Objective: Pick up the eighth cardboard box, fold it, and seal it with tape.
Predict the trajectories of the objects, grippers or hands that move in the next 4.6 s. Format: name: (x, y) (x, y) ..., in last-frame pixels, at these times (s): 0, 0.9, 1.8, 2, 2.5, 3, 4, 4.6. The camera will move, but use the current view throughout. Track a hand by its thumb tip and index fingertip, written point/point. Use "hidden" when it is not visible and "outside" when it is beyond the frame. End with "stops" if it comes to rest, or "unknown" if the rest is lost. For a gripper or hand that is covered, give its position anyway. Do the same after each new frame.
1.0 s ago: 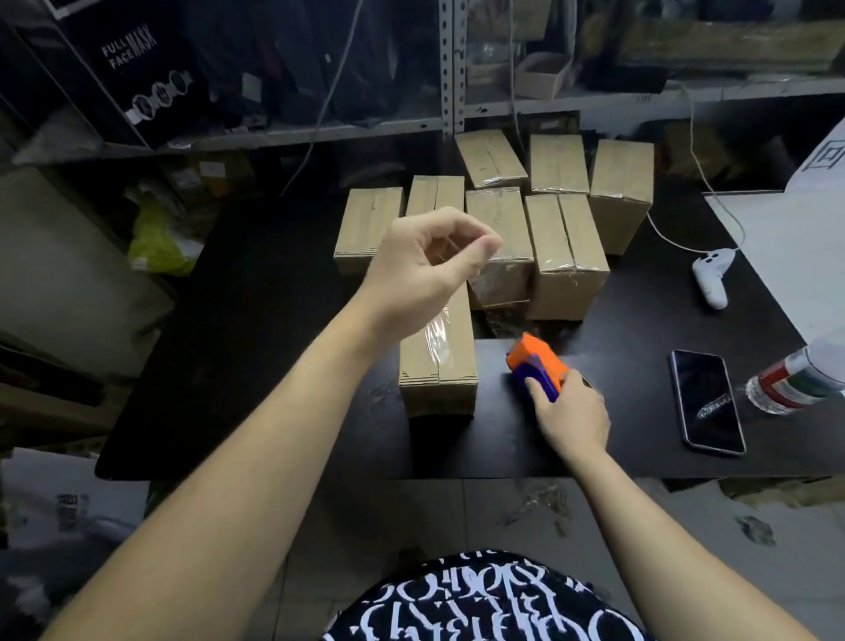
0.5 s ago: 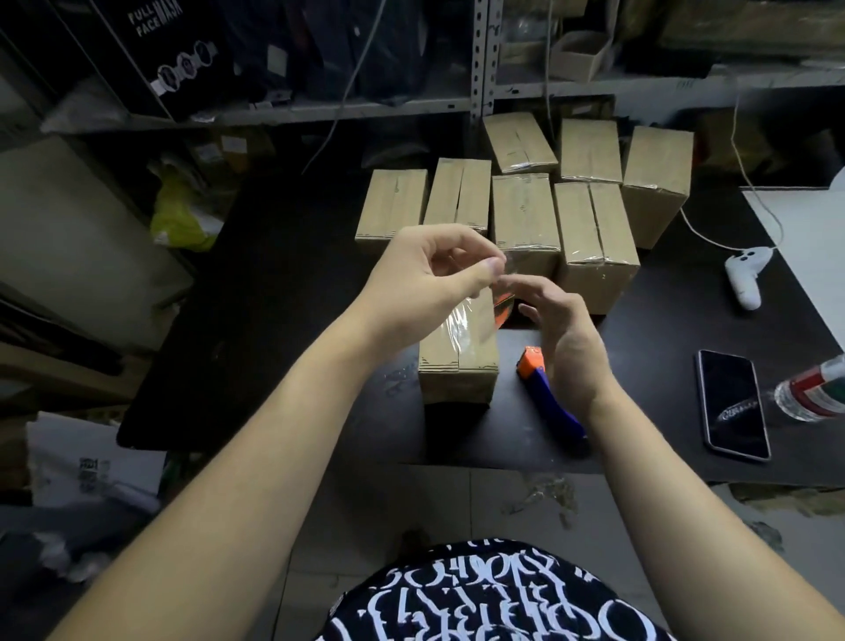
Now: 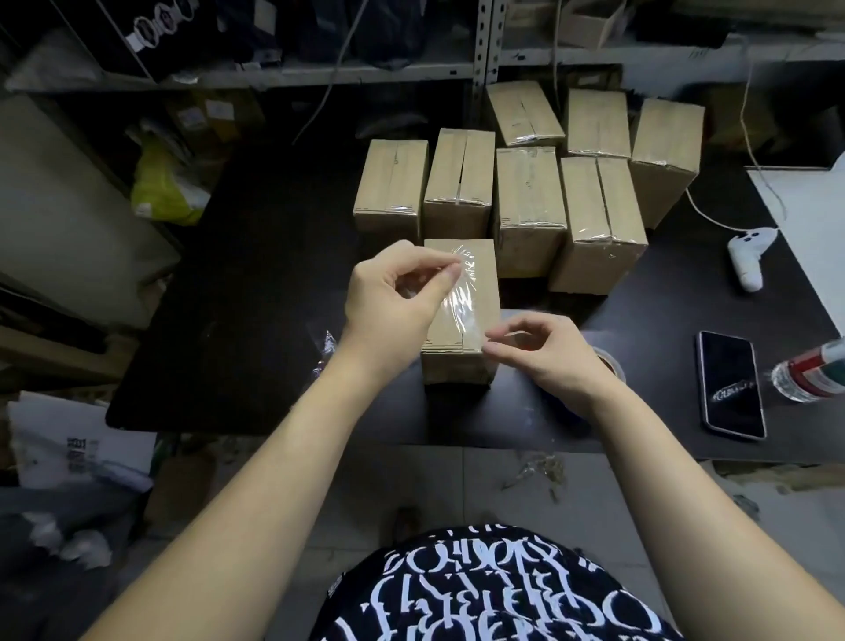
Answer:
strip of clear tape: (473, 307) (464, 347) (461, 353) (463, 354) (466, 352) (469, 336) (469, 346) (467, 343)
left hand: (451, 271)/(457, 261) (395, 320)/(397, 319) (420, 346)/(421, 350) (417, 348)/(419, 355) (413, 359)/(426, 341) (428, 345)/(432, 340) (428, 357)/(427, 351) (422, 362)/(451, 330)
right hand: (486, 346)/(490, 338) (525, 341)/(536, 338) (502, 349)/(512, 347) (504, 351)/(504, 357) (497, 365)/(505, 347) (504, 352)/(502, 352) (492, 360)/(505, 338) (499, 358)/(489, 325)

